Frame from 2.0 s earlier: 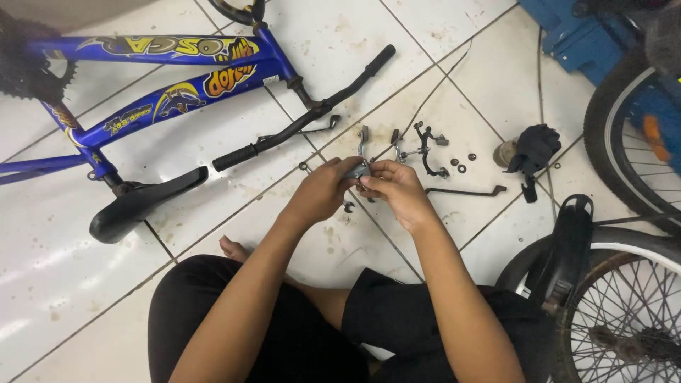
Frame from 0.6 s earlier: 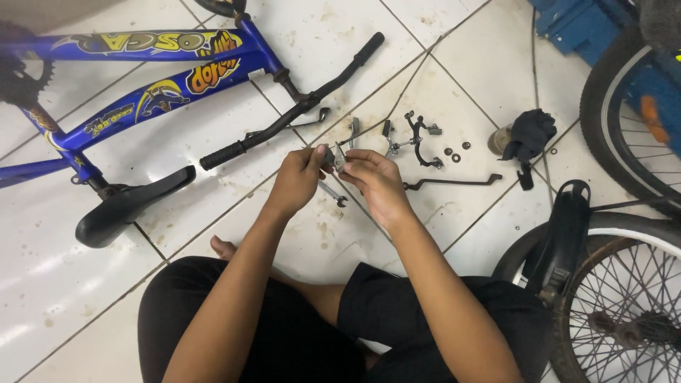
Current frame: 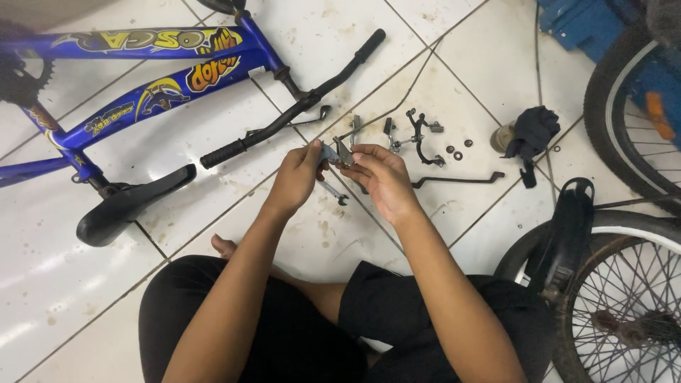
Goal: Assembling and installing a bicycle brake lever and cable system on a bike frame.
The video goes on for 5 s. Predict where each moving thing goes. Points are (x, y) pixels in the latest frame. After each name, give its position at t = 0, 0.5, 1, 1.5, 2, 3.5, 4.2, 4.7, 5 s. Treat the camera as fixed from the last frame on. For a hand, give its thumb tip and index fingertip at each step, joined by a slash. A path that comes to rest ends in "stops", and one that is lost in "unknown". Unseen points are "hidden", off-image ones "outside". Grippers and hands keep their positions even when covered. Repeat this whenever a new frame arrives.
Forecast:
gray brake lever with metal clamp and attached cable: (335, 154) (336, 156) (336, 153) (344, 164) (341, 158) (342, 150) (327, 150) (331, 152) (328, 142)
left hand: (316, 138)/(332, 166) (318, 144)/(330, 172) (318, 140)/(328, 168) (333, 154)/(335, 183) (335, 152)/(341, 174) (343, 164)/(342, 144) (330, 163)/(315, 144) (338, 166)/(323, 148) (328, 142)/(323, 152)
right hand: (353, 155)/(351, 149) (352, 156)/(348, 151) (355, 153)/(344, 152) (361, 149)/(355, 154) (358, 164)/(354, 150) (368, 148)/(362, 149) (368, 152)/(354, 154) (365, 150)/(354, 151) (352, 154)/(361, 165)

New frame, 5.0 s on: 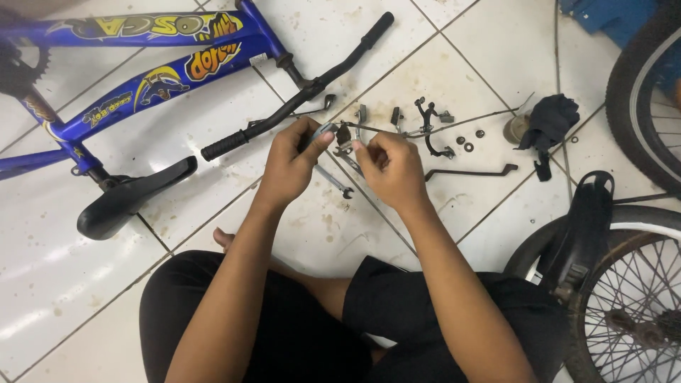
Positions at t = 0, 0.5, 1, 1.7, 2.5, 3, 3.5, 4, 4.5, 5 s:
gray brake lever with metal clamp and attached cable: (332, 132) (333, 137) (344, 138) (341, 133) (344, 138) (348, 139) (353, 141) (346, 134) (342, 138) (349, 144)
left hand: (332, 132)/(327, 142) (321, 132)/(323, 157) (333, 153)/(327, 120) (338, 150)/(338, 129) (339, 158)/(339, 139) (344, 162)/(341, 142) (333, 150)/(347, 138) (322, 141)/(338, 144) (347, 145)/(345, 129) (350, 151)/(355, 135)
right hand: (357, 145)/(367, 157) (355, 138)/(354, 134) (361, 141)/(357, 141) (347, 143)/(347, 137) (355, 140)/(354, 141) (361, 137)/(359, 138) (370, 138)/(369, 139) (367, 141)/(371, 124) (370, 135)/(369, 133) (365, 137)/(370, 136)

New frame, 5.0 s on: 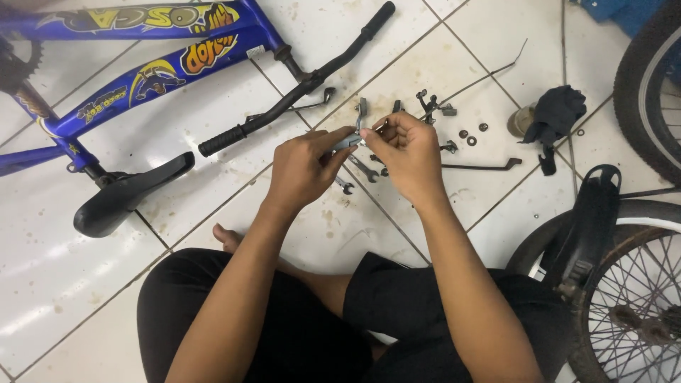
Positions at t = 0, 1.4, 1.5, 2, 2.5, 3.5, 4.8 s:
gray brake lever with metal clamp and attached cable: (349, 140) (332, 137) (332, 137) (329, 134) (330, 131) (333, 128) (334, 127)
left hand: (351, 147)/(355, 131) (320, 127)/(333, 151) (319, 127)/(331, 152) (319, 126)/(325, 151) (317, 125)/(330, 147) (321, 121)/(333, 138) (324, 121)/(336, 111)
right hand: (365, 133)/(371, 132) (360, 138)/(353, 139) (353, 145)/(349, 140) (347, 159)/(347, 134) (344, 152)/(349, 129) (344, 148)/(346, 129) (348, 133)/(336, 139)

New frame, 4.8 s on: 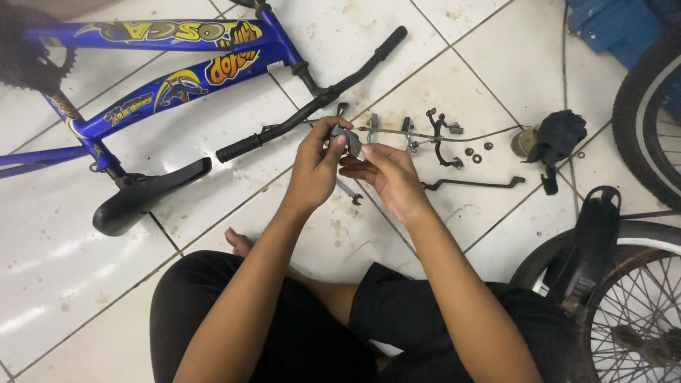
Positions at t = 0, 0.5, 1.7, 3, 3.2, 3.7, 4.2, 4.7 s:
gray brake lever with metal clamp and attached cable: (349, 139) (349, 140) (209, 159) outside outside outside outside (83, 272)
left hand: (341, 134)/(352, 125) (339, 135)/(351, 125) (191, 148)/(198, 144) outside outside outside outside (52, 269)/(63, 268)
right hand: (363, 146)/(350, 151) (358, 151)/(348, 159) (390, 133)/(377, 131) outside outside outside (55, 288)/(49, 273) (247, 183)/(249, 162)

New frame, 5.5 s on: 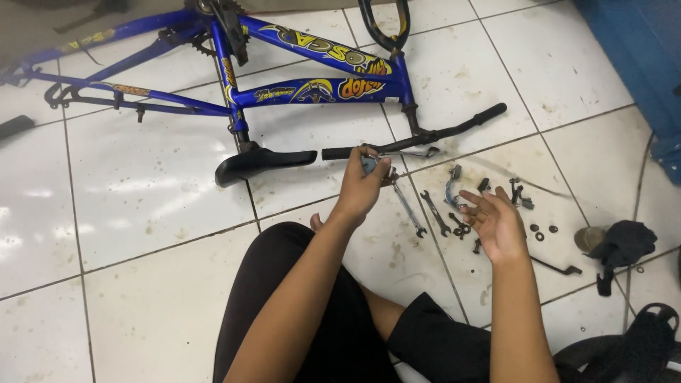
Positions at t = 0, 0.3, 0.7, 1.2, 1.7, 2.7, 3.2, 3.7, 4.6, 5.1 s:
gray brake lever with metal clamp and attached cable: (373, 166) (377, 170) (405, 187) (413, 196) (411, 196) (421, 197) (422, 204) (438, 229) (468, 224) (487, 232)
long loose gray cable: (636, 197) (636, 197) (636, 197) (636, 197) (636, 197) (636, 197) (636, 197) (636, 197) (636, 197) (636, 217)
left hand: (387, 159)/(379, 156) (388, 163)/(380, 156) (413, 183)/(408, 172) (404, 177)/(405, 184) (410, 179)/(407, 190) (432, 204)/(423, 183) (431, 207)/(423, 194) (449, 228)/(437, 218) (481, 220)/(467, 212) (494, 235)/(480, 224)
right hand: (484, 193)/(499, 189) (458, 193)/(455, 180) (425, 196)/(417, 186) (415, 209)/(419, 194) (413, 207)/(416, 195) (428, 206)/(432, 193) (436, 214)/(440, 200) (448, 229)/(443, 218) (517, 226)/(518, 218) (619, 272)/(642, 272)

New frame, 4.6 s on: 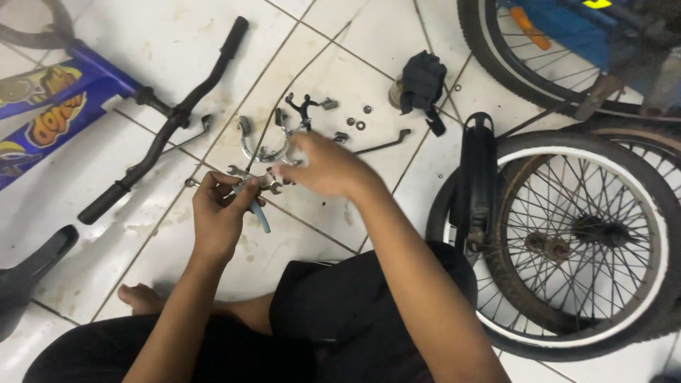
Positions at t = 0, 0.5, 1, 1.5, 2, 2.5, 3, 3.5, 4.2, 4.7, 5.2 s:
gray brake lever with metal clamp and attached cable: (250, 191) (289, 174) (292, 172) (286, 174) (287, 175) (289, 172) (288, 173) (253, 162) (161, 142) (248, 161) (254, 162)
long loose gray cable: (426, 35) (429, 44) (414, 44) (419, 41) (447, 45) (413, 43) (433, 46) (418, 30) stops
left hand: (256, 180)/(242, 180) (296, 173)/(279, 172) (298, 174)/(283, 172) (295, 172)/(279, 169) (296, 173)/(280, 169) (293, 172)/(278, 169) (295, 172)/(280, 167) (258, 153)/(248, 153) (153, 135)/(142, 141) (249, 158)/(238, 151) (255, 156)/(255, 152)
right hand: (275, 169)/(290, 149) (433, 114)/(452, 97) (437, 132)/(443, 124) (450, 135)/(454, 129) (474, 101)/(482, 94) (428, 88)/(420, 62) (487, 103)/(486, 86) (353, 116)/(353, 106) (309, 145)/(311, 131) (270, 141)/(259, 142) (270, 149)/(267, 147)

